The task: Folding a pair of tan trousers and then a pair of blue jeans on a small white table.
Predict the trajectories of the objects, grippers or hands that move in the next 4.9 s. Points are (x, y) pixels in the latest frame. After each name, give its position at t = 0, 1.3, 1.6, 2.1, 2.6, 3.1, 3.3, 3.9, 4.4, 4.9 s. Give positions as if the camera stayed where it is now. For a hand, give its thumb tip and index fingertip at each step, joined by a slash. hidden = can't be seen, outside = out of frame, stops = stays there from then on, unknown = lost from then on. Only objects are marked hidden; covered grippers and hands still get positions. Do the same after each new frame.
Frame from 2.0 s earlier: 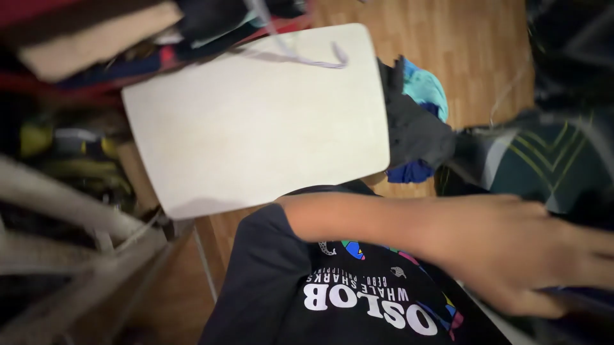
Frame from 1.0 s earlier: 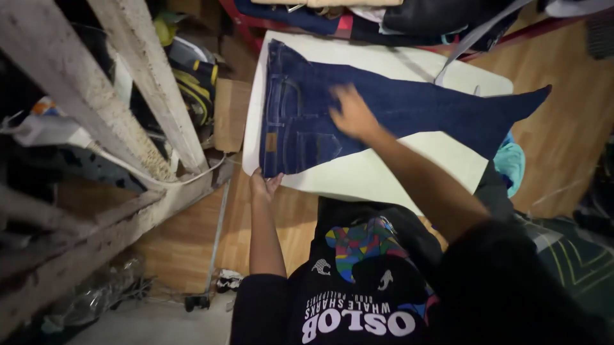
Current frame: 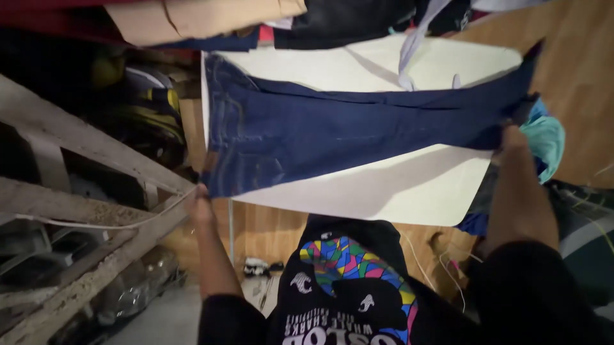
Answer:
blue jeans: (360, 127) (363, 140) (372, 139) (391, 151) (385, 150) (369, 139) (367, 139) (373, 146) (381, 143) (387, 144)
left hand: (204, 181)/(207, 184) (304, 176)/(294, 154) (302, 181)/(296, 153) (303, 181)/(295, 152) (301, 178)/(294, 154) (313, 164)/(301, 150) (325, 159)/(307, 148) (323, 139)/(306, 116) (346, 127)/(349, 114) (356, 138)/(355, 120)
right hand: (502, 113)/(509, 116) (516, 152)/(516, 151) (533, 144)/(538, 144) outside (606, 176)/(594, 156) (539, 160)/(552, 159) (525, 168)/(533, 165) (554, 162)/(550, 158) (513, 150)/(515, 138) (512, 146)/(532, 126)

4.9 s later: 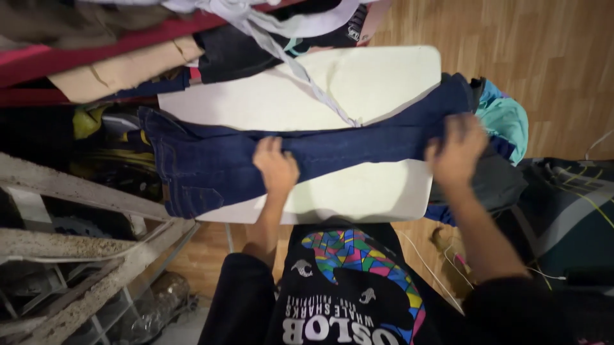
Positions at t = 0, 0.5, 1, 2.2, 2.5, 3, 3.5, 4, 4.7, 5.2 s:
blue jeans: (309, 153) (306, 149) (306, 153) (281, 162) (280, 157) (274, 155) (294, 155) (293, 157) (298, 162) (302, 159)
left hand: (282, 151)/(275, 134) (292, 158)/(267, 139) (272, 183)/(248, 191) (257, 186)/(228, 194) (164, 199)/(170, 184) (227, 187)/(224, 194) (343, 145)/(347, 140) (350, 172)/(347, 169) (360, 168)/(364, 163) (371, 167)/(375, 157)
right hand: (435, 141)/(447, 119) (418, 158)/(436, 134) (471, 149)/(458, 149) (262, 272)/(257, 262) (426, 117)/(432, 102) (451, 95)/(465, 92) (464, 187)/(476, 192) (447, 182)/(454, 174) (469, 190)/(472, 185) (464, 189)/(475, 179)

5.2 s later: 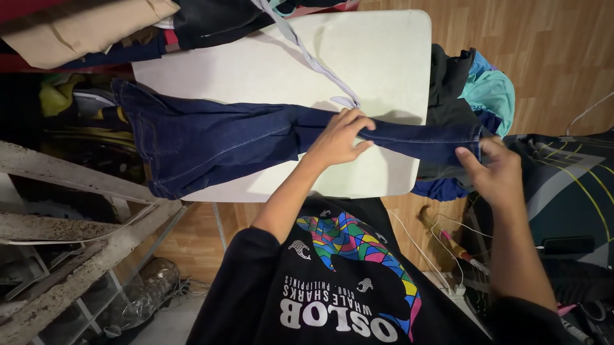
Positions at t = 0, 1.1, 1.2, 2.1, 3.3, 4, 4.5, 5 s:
blue jeans: (290, 132) (292, 136) (294, 135) (291, 136) (291, 149) (293, 139) stops
left hand: (361, 139)/(366, 127) (365, 92)/(369, 88) (358, 109)/(359, 105) (301, 164)/(308, 158) (321, 135)/(324, 124) (336, 140)/(333, 115) (337, 147)/(326, 114) (338, 140)/(324, 108)
right hand: (456, 158)/(466, 147) (474, 147)/(480, 147) (476, 142)/(479, 144) (462, 121)/(464, 130) (463, 143)/(460, 137) (471, 115)/(477, 106) (334, 153)/(333, 128) (450, 136)/(457, 126)

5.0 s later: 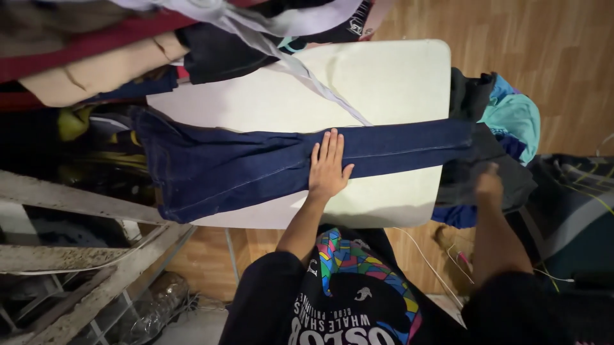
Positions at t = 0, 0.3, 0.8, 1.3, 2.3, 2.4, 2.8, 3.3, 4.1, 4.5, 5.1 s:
blue jeans: (305, 161) (302, 158) (306, 161) (306, 161) (302, 159) (302, 158) (300, 160) (300, 160) (288, 151) (272, 161) (291, 170)
left hand: (350, 164)/(337, 134) (350, 164)/(338, 133) (350, 163)/(337, 133) (349, 163)/(336, 133) (348, 163)/(336, 133) (348, 163)/(336, 133) (349, 166)/(336, 135) (333, 174)/(325, 145) (184, 198)/(185, 196) (177, 210)/(172, 216) (340, 290)/(337, 257)
right hand: (466, 159)/(474, 148) (468, 152)/(447, 155) (474, 151)/(484, 146) (479, 151)/(476, 151) (470, 144)/(474, 159) (467, 143)/(470, 157) (395, 165)/(412, 145) (453, 175)/(462, 163) (401, 237)/(396, 237) (379, 231)/(379, 225) (338, 247)/(343, 224)

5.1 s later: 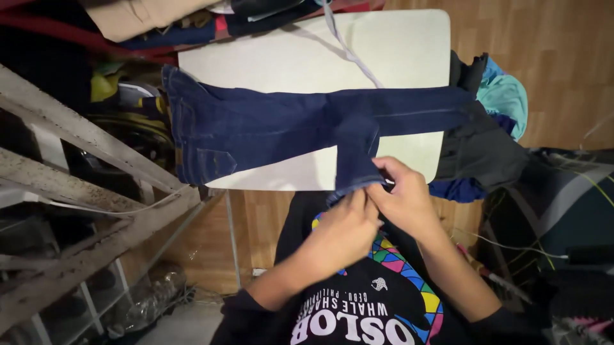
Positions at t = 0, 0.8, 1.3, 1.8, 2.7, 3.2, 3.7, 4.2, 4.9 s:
blue jeans: (312, 123) (315, 107) (319, 117) (328, 115) (325, 115) (331, 112) (323, 120) (316, 127) (316, 127)
left hand: (368, 220)/(365, 187) (307, 131)/(300, 105) (318, 128)/(311, 114) (328, 147)/(310, 118) (322, 144)/(321, 130) (365, 112)/(355, 86) (338, 120)/(337, 95) (265, 141)/(243, 127) (259, 143)/(240, 128)
right hand: (365, 179)/(369, 160) (476, 101)/(475, 100) (482, 79)/(484, 90) (496, 95)/(492, 94) (475, 94)/(471, 98) (489, 85)/(490, 90) (469, 95)/(472, 100) (332, 138)/(335, 110) (401, 134)/(415, 108)

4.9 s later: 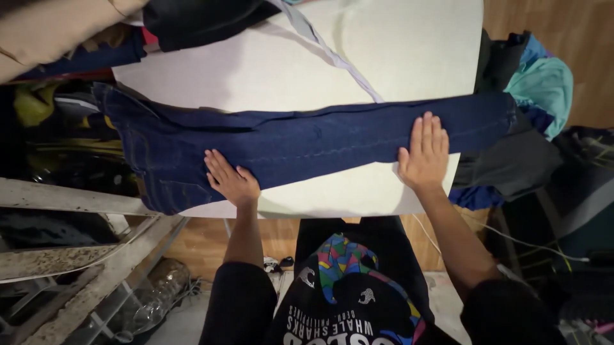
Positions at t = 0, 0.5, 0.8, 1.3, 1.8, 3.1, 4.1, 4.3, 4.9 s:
blue jeans: (302, 146) (302, 146) (301, 145) (309, 151) (332, 148) (282, 152) (243, 154) stops
left hand: (237, 165)/(213, 150) (232, 166)/(207, 150) (240, 165)/(213, 151) (414, 155)/(403, 124) (467, 138)/(451, 106) (401, 130)/(386, 111) (339, 129)/(324, 122) (337, 128)/(324, 122) (334, 125)/(321, 119)
right hand: (400, 150)/(417, 120) (467, 129)/(479, 116) (503, 133)/(472, 114) (511, 126)/(496, 112) (521, 132)/(520, 116) (435, 126)/(451, 112) (335, 175)/(331, 161) (335, 162)/(334, 141) (359, 136)/(370, 99)

